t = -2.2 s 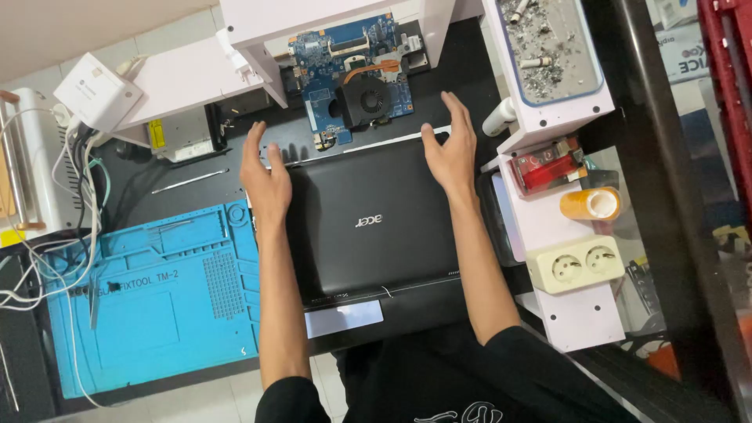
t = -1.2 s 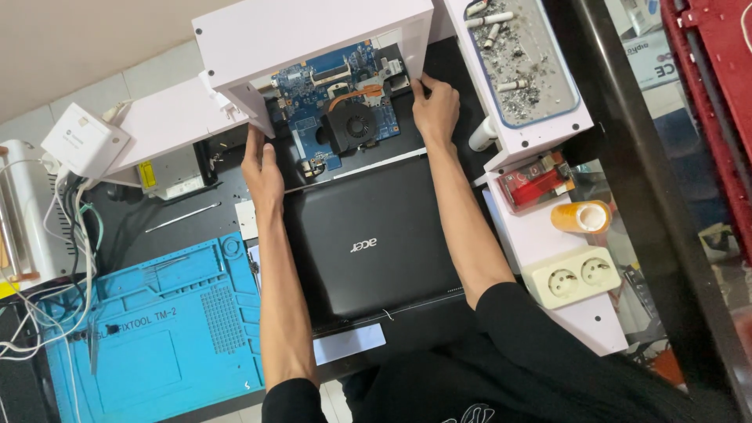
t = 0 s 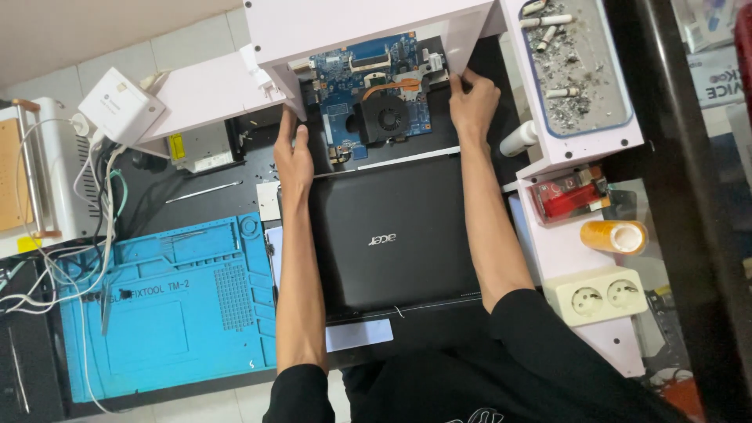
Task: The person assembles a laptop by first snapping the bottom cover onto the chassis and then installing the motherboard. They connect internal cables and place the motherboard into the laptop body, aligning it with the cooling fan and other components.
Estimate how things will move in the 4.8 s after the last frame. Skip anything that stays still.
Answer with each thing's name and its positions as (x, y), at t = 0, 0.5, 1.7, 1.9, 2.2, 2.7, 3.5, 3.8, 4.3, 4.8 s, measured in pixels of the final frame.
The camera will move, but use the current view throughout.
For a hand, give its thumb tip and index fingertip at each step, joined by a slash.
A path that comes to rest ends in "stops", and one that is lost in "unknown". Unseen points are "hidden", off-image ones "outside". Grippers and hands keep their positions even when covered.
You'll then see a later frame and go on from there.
black Acer laptop: (383, 237) (383, 237) (383, 237) (383, 237) (387, 235) (385, 236) (377, 270) (385, 285) (391, 294) (393, 296)
left hand: (301, 128)/(287, 107) (303, 128)/(288, 106) (309, 132)/(316, 127) (310, 135)/(317, 131) (285, 190)/(279, 188) (294, 197)/(281, 193) (249, 289)/(233, 260) (239, 327)/(236, 279) (246, 343)/(243, 301) (234, 345)/(249, 302)
right hand: (453, 73)/(460, 64) (454, 73)/(460, 64) (437, 127)/(433, 107) (441, 128)/(438, 104) (470, 148)/(481, 135) (462, 156)/(475, 154) (524, 211)/(506, 197) (541, 242)/(521, 229) (553, 255)/(529, 239) (557, 258)/(540, 238)

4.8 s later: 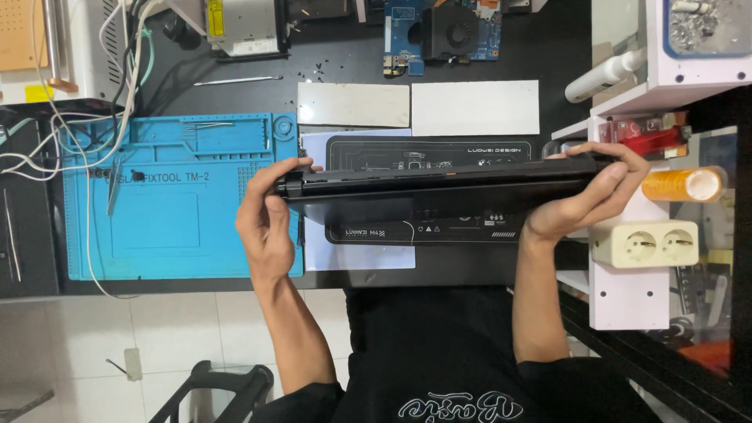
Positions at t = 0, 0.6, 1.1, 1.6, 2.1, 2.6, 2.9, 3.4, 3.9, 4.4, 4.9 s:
black Acer laptop: (441, 189) (454, 190) (440, 173) (447, 180) (456, 196) (464, 198) (464, 201) (465, 210) (467, 203) (463, 211) (468, 223)
left hand: (277, 193)/(292, 162) (288, 199)/(292, 175) (284, 214)/(281, 182) (293, 219)/(288, 190) (290, 224)/(288, 191) (288, 221)/(292, 199) (287, 222)/(292, 199) (309, 239)/(305, 201) (319, 231)/(309, 202) (319, 230)/(317, 196) (334, 243)/(325, 206)
right hand: (624, 167)/(606, 150) (321, 209)/(311, 168) (304, 207)/(293, 180) (318, 214)/(301, 185) (310, 226)/(296, 180) (318, 225)/(305, 196) (314, 232)/(306, 197) (332, 236)/(331, 211) (337, 229)/(327, 212) (338, 235)/(338, 203) (342, 242)/(343, 199)

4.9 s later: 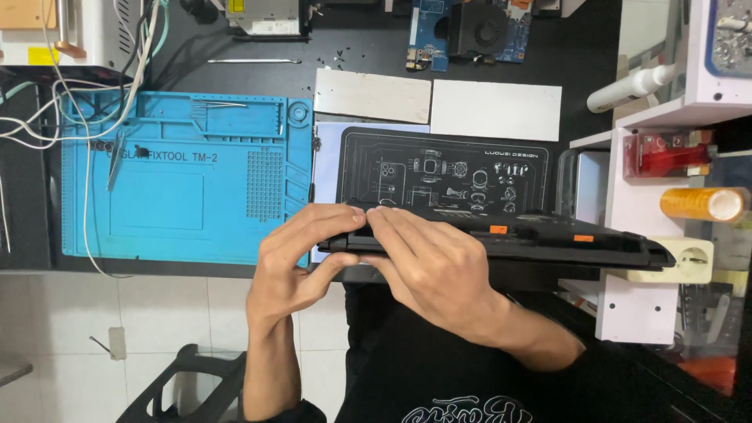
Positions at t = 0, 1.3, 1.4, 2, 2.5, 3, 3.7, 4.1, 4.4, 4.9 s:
black Acer laptop: (493, 243) (498, 244) (499, 242) (502, 244) (504, 232) (505, 232) (504, 231) (503, 234) (500, 235) (501, 239)
left hand: (362, 257)/(357, 219) (326, 255)/(345, 218) (329, 254)/(343, 215) (342, 263)/(344, 223) (357, 247)/(357, 211) (356, 249)/(358, 225) (356, 246)/(348, 209) (360, 250)/(350, 212) (345, 256)/(346, 206) (347, 254)/(345, 216)
right hand: (369, 257)/(376, 214) (346, 258)/(365, 211) (346, 257)/(365, 210) (352, 260)/(363, 222) (376, 255)/(385, 217) (371, 253)/(377, 228) (377, 253)/(382, 226) (374, 255)/(382, 223) (369, 256)/(371, 202) (366, 255)/(366, 210)

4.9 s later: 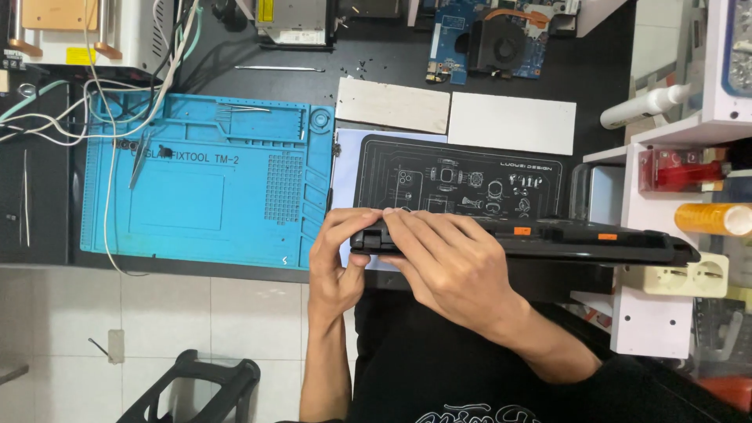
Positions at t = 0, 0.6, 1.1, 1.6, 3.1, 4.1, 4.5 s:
black Acer laptop: (523, 242) (525, 252) (457, 292) (479, 274) (516, 259) (529, 252) (526, 256)
left hand: (371, 252)/(370, 215) (388, 251)/(378, 217) (492, 353)/(467, 290) (551, 328)/(538, 255) (496, 305)/(482, 234) (403, 290)/(385, 234) (393, 296)/(379, 239)
right hand: (389, 255)/(392, 210) (426, 276)/(418, 230) (486, 336)/(534, 282) (508, 287)/(559, 240) (678, 309)/(629, 217) (672, 304)/(680, 227) (671, 302)/(687, 229)

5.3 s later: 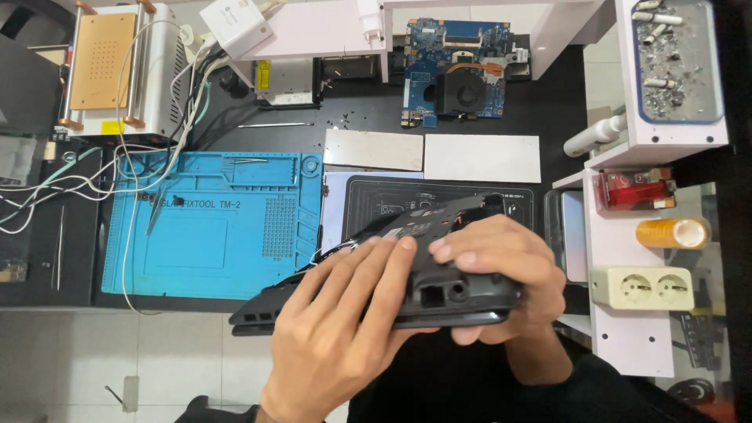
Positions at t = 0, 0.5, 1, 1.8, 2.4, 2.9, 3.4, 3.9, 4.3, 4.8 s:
black Acer laptop: (399, 270) (372, 256) (447, 229) (473, 217) (473, 205) (464, 203) (466, 207) (465, 205) (466, 212) (469, 206)
left hand: (436, 310)/(403, 237) (301, 283)/(275, 255) (318, 249)/(308, 222) (341, 240)/(334, 206) (323, 216)/(331, 192) (320, 218)/(322, 201) (321, 222)/(324, 205) (343, 230)/(339, 199) (351, 232)/(342, 202) (349, 225)/(343, 197)
right hand: (451, 334)/(472, 252) (432, 228)/(436, 205) (490, 242)/(499, 213) (495, 232)/(500, 209) (370, 227)/(365, 201) (345, 221)/(338, 194) (353, 226)/(341, 206) (359, 225)/(354, 205) (358, 226)/(351, 209) (369, 229)/(372, 199)

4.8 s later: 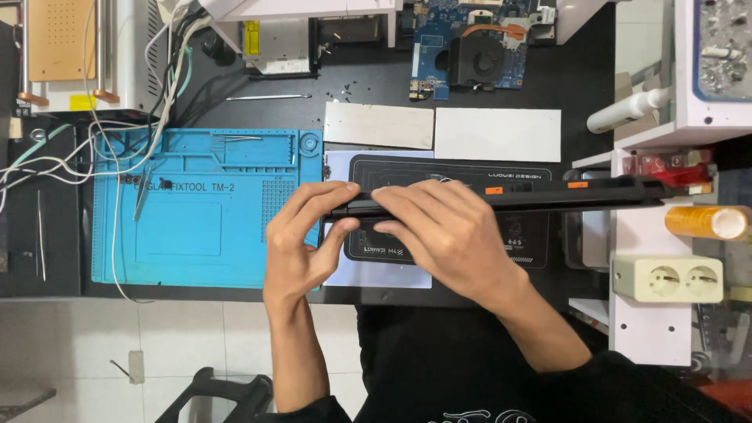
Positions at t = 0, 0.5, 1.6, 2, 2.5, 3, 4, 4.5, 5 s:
black Acer laptop: (496, 201) (498, 200) (494, 200) (507, 198) (492, 206) (489, 207) (493, 200) (492, 204) (490, 216)
left hand: (358, 218)/(351, 189) (370, 223)/(358, 192) (386, 210)/(380, 190) (411, 209)/(411, 189) (345, 231)/(334, 187) (297, 228)/(342, 195) (339, 180)/(357, 192) (349, 190)/(344, 180) (374, 242)/(348, 204)
right hand: (382, 226)/(385, 193) (397, 220)/(400, 198) (517, 211)/(537, 187) (529, 204)/(571, 174) (666, 198)/(617, 176) (665, 198)/(614, 183) (663, 201)/(617, 185) (659, 191)/(617, 182) (644, 203)/(615, 194)

